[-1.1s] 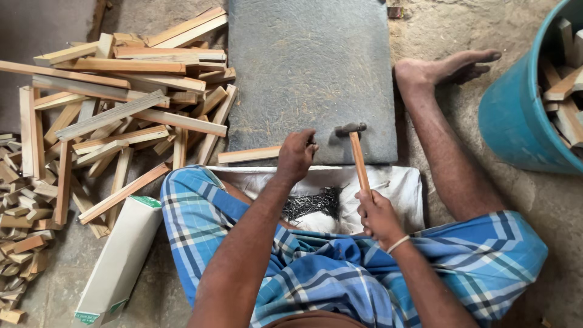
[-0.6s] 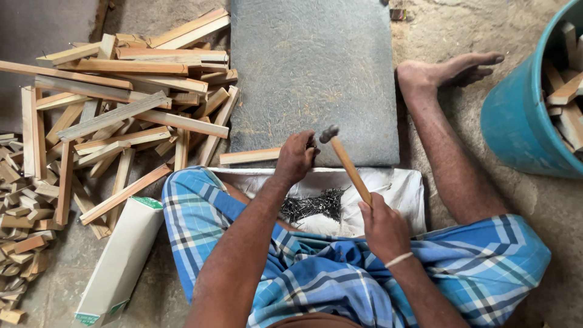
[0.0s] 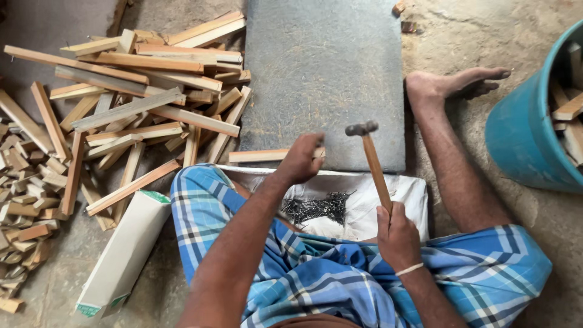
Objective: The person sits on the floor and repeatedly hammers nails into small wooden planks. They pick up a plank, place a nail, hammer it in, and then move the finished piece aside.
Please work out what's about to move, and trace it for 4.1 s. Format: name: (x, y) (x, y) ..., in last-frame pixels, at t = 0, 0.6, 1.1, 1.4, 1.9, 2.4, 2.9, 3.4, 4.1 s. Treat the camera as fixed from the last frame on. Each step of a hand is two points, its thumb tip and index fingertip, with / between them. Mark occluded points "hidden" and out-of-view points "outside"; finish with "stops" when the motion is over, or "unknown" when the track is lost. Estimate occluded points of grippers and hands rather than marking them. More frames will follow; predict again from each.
wooden-handled hammer: (374, 164) (371, 174) (362, 187) (350, 184) (362, 176) (356, 166) (376, 162) (367, 150) (389, 168)
small wooden plank: (276, 155) (288, 154) (275, 156) (275, 156) (264, 159) (266, 153) (267, 150) (274, 149) hidden
left hand: (318, 158)/(325, 138) (262, 147)/(246, 135) (323, 205)/(328, 203) (325, 199)/(326, 190) (316, 158)/(312, 157) (318, 154)/(316, 152) (314, 151)/(312, 138) (308, 151)/(313, 131) (209, 169)/(214, 157)
right hand: (379, 208)/(387, 210) (374, 212)/(372, 224) (368, 222)/(371, 236) (358, 220)/(360, 226) (365, 214)/(357, 218) (363, 211)/(369, 209) (381, 212)/(389, 203) (381, 193)/(379, 198) (496, 250)/(527, 243)

